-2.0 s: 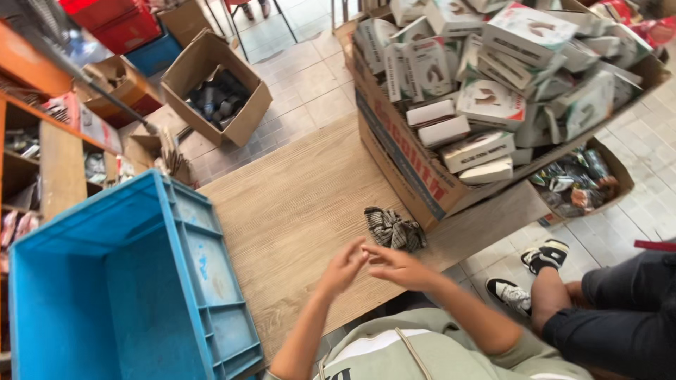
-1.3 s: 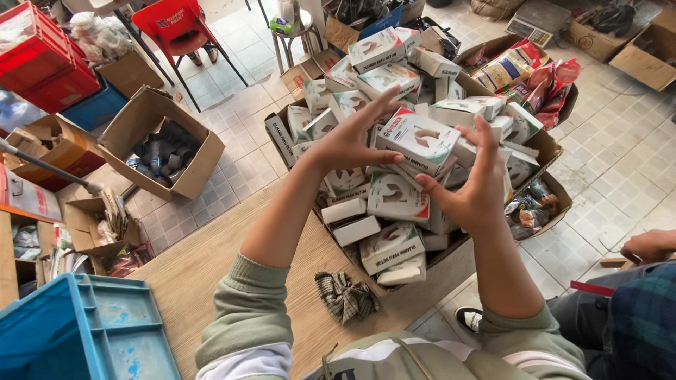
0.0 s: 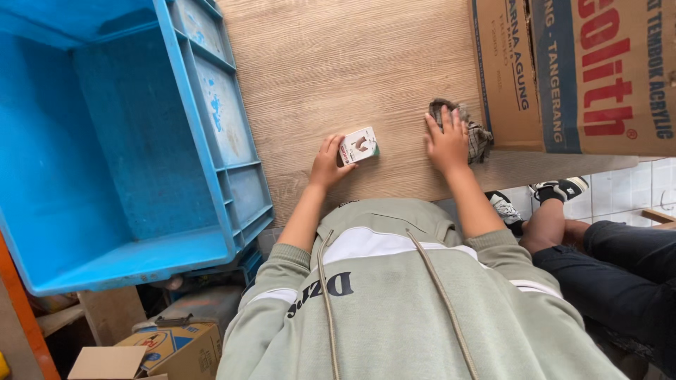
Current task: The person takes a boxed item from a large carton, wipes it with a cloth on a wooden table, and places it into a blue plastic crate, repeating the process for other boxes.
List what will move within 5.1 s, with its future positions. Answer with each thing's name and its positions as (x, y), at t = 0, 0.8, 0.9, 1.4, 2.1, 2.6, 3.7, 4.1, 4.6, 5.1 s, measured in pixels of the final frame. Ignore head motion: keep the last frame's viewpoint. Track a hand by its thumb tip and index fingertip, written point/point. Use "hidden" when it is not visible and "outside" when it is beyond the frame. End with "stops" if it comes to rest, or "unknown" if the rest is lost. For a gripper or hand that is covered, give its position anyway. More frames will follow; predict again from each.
checkered cloth: (467, 132) (437, 149) (440, 147) (434, 147) (425, 153) (432, 155) (437, 158) stops
left hand: (365, 167)/(351, 125) (366, 165)/(350, 125) (369, 165)/(350, 125) (367, 164)/(341, 118) (363, 167)/(332, 120) (365, 167)/(344, 123) (356, 174)/(371, 122) (364, 178)/(362, 122) (362, 178)/(362, 120) (375, 180)/(362, 115)
right hand: (420, 132)/(420, 107) (361, 180)/(346, 158) (367, 164)/(355, 141) (350, 162)/(339, 133) (348, 174)/(336, 150) (354, 177)/(349, 146) (367, 190)/(349, 171) (368, 190)/(352, 163) (366, 187)/(343, 170) (376, 146)/(366, 131)

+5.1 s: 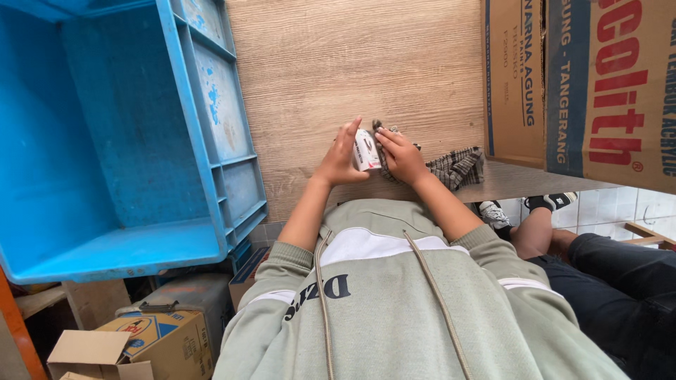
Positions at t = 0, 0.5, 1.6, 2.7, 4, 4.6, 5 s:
white product box with red and green corners: (365, 150) (371, 139) (352, 153) (347, 155) (339, 145) (346, 149) (359, 140)
checkered cloth: (440, 166) (434, 167) (434, 163) (430, 164) (426, 165) (432, 164) (434, 166)
left hand: (373, 182)/(365, 116) (374, 176)/(370, 110) (364, 178)/(347, 110) (351, 178)/(347, 118) (350, 180)/(342, 119) (349, 180)/(339, 120) (368, 177)/(366, 113)
right hand: (377, 148)/(367, 132) (362, 192)/(354, 160) (347, 163)/(333, 138) (350, 168)/(333, 138) (335, 178)/(323, 148) (359, 175)/(338, 162) (373, 172)/(358, 163)

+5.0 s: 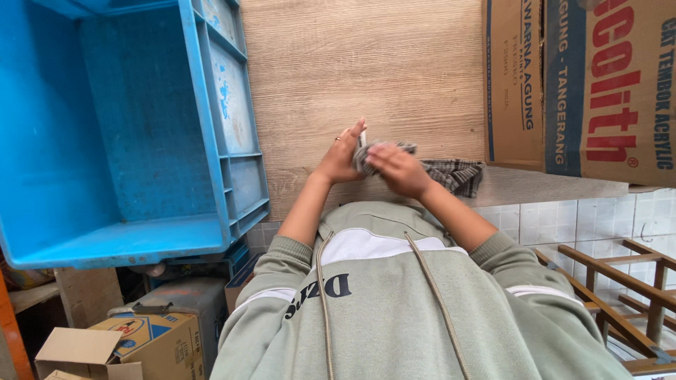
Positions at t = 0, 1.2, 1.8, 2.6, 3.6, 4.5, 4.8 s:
white product box with red and green corners: (362, 141) (364, 160) (342, 169) (272, 133) (71, 45) (62, 18) (61, 18)
checkered cloth: (433, 172) (435, 174) (423, 169) (407, 171) stops
left hand: (370, 178)/(369, 116) (364, 191)/(372, 125) (338, 199)/(335, 145) (272, 186)/(229, 114) (49, 44)/(14, 32) (8, 8)/(14, 4) (2, 1)/(7, 3)
right hand: (375, 172)/(361, 163) (378, 164)/(364, 151) (360, 190)/(349, 151) (276, 193)/(261, 94) (39, 43)/(18, 11) (34, 22)/outside (43, 28)/outside

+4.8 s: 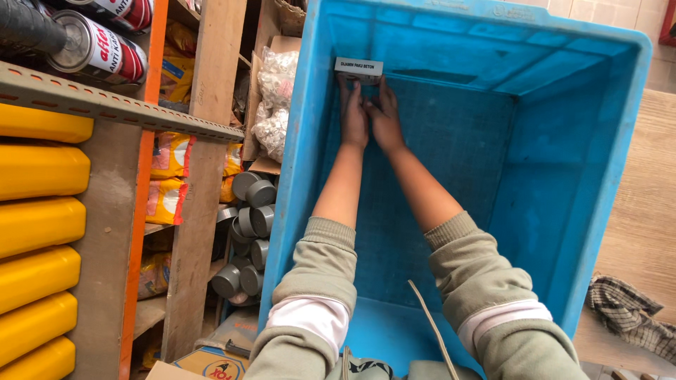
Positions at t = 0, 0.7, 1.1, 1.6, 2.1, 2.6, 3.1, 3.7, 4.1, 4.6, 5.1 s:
white product box with yellow and green corners: hidden hidden hidden outside outside outside outside (660, 317) (615, 299) (620, 290) (619, 284)
checkered cloth: (628, 316) (628, 316) (628, 316) (628, 316) (628, 316) (628, 316) (628, 316) (628, 316) outside (646, 322) (635, 321)
left hand: (360, 64)/(334, 54) (392, 101)/(357, 96) (630, 117)/(616, 56) outside outside outside outside (639, 326)/(634, 286) (590, 327)/(604, 270) (584, 314)/(623, 263) (576, 307)/(619, 262)
right hand: (362, 90)/(382, 54) (364, 137)/(382, 107) (583, 198)/(606, 159) outside outside outside outside (644, 322)/(659, 279) outside (595, 320)/(611, 286) (593, 331)/(592, 298)

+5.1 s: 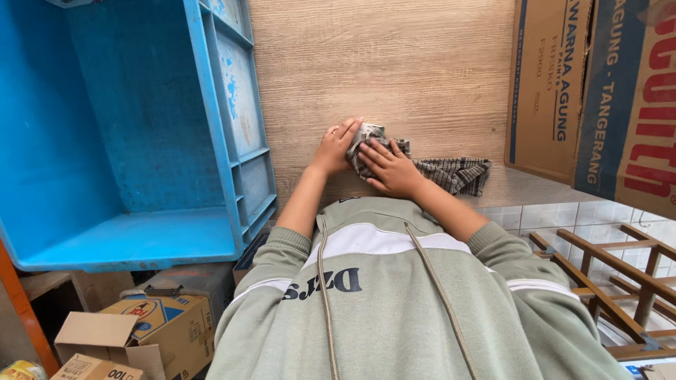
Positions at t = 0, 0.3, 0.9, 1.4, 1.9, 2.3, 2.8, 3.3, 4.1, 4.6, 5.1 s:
white product box with yellow and green corners: (369, 135) (364, 137) (370, 135) (370, 136) (382, 142) (386, 145) (386, 147) (384, 143) (380, 141) (374, 136) (374, 139)
checkered cloth: (435, 171) (438, 171) (434, 173) (438, 174) (457, 176) (460, 173) (461, 171) (461, 170) (466, 174) (448, 176) (448, 178)
left hand: (360, 169)/(370, 115) (363, 170)/(371, 116) (365, 166)/(369, 110) (368, 169)/(367, 110) (392, 173)/(390, 109) (395, 171)/(388, 104) (393, 172)/(388, 105) (397, 172)/(388, 109) (380, 172)/(391, 115) (368, 173)/(373, 116) (368, 173)/(375, 117)
right hand: (359, 184)/(349, 155) (357, 160)/(349, 132) (351, 177)/(346, 154) (361, 176)/(348, 161) (394, 153)/(386, 142) (389, 141)/(368, 123) (391, 143)/(368, 126) (391, 142)/(369, 119) (424, 145)/(406, 124) (385, 172)/(360, 155) (381, 176)/(355, 165)

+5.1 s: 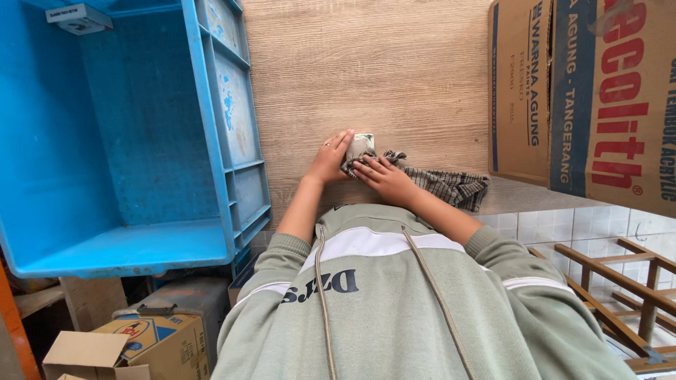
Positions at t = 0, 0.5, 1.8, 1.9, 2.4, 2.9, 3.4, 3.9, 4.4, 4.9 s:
white product box with yellow and green corners: (361, 148) (361, 149) (374, 140) (378, 146) (363, 155) (362, 152) (369, 140) (355, 121) (97, 85) (51, 65)
checkered cloth: (433, 184) (434, 181) (445, 178) (450, 180) (446, 180) (439, 179) (440, 166) stops
left hand: (357, 182)/(362, 128) (358, 180)/(360, 125) (380, 174)/(380, 112) (384, 173)/(383, 111) (363, 186)/(369, 124) (364, 176)/(361, 123) (398, 157)/(347, 126) (358, 152)/(330, 127) (127, 123)/(74, 92) (62, 73)/(37, 65)
right hand: (370, 183)/(345, 172) (373, 183)/(346, 174) (381, 161)/(367, 148) (382, 149)/(371, 130) (399, 159)/(378, 144) (384, 183)/(359, 174) (386, 161)/(390, 134) (385, 139)/(384, 112) (130, 107)/(133, 69) (29, 39)/(66, 39)

